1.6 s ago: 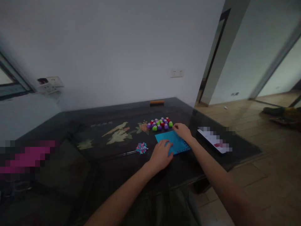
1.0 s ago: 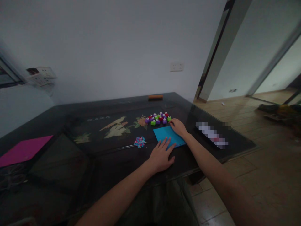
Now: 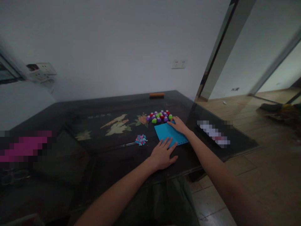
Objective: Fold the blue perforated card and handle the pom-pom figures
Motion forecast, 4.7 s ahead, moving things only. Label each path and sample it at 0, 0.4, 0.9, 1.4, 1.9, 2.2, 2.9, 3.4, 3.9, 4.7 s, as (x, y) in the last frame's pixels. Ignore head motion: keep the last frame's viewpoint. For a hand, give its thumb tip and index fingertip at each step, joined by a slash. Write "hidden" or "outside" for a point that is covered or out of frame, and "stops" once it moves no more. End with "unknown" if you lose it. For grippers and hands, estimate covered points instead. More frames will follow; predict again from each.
blue perforated card: (171, 134) (172, 133) (172, 133) (154, 131) (144, 138) (143, 140) (143, 140) (142, 140) (143, 139) (138, 138)
right hand: (168, 122)/(170, 122) (173, 124)/(174, 121) (175, 132)/(175, 130) (161, 128)/(161, 124) (153, 137)/(153, 133) (152, 138)/(152, 135) (152, 139)/(152, 133) (151, 138)/(152, 133) (151, 139)/(152, 134) (147, 142)/(147, 136)

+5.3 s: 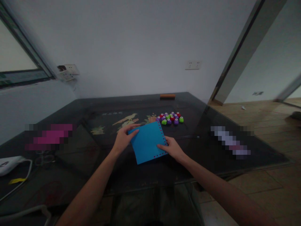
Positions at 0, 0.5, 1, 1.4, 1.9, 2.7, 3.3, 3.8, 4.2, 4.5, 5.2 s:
blue perforated card: (148, 143) (145, 144) (125, 143) stops
bunch of colorful pom-pom figures: (170, 119) (170, 119) (170, 119) (170, 119) (170, 119) (170, 119) (170, 119) (172, 115) (169, 116) (159, 116) (136, 118)
left hand: (138, 130)/(140, 125) (135, 131)/(136, 128) (122, 132)/(122, 130) (120, 132)/(122, 130) (121, 133)/(123, 131) (121, 133)/(122, 133) (150, 120)/(152, 119) (171, 117)/(170, 113) (167, 118)/(167, 114) (158, 118)/(158, 114) (136, 121)/(138, 116)
right hand: (157, 145)/(156, 140) (156, 146)/(156, 142) (159, 140)/(161, 138) (159, 142)/(160, 140) (158, 142)/(160, 141) (158, 141)/(160, 141) (176, 115)/(175, 114) (172, 116)/(169, 113) (169, 116)/(168, 113) (159, 117)/(158, 114) (138, 119)/(138, 116)

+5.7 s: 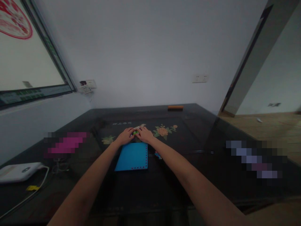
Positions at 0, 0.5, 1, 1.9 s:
left hand: (135, 135)/(136, 130) (138, 130)/(140, 127) (140, 132)/(141, 130) (135, 132)/(136, 129)
right hand: (136, 134)/(136, 130) (141, 129)/(141, 126) (142, 140)/(141, 130) (140, 140)/(140, 130)

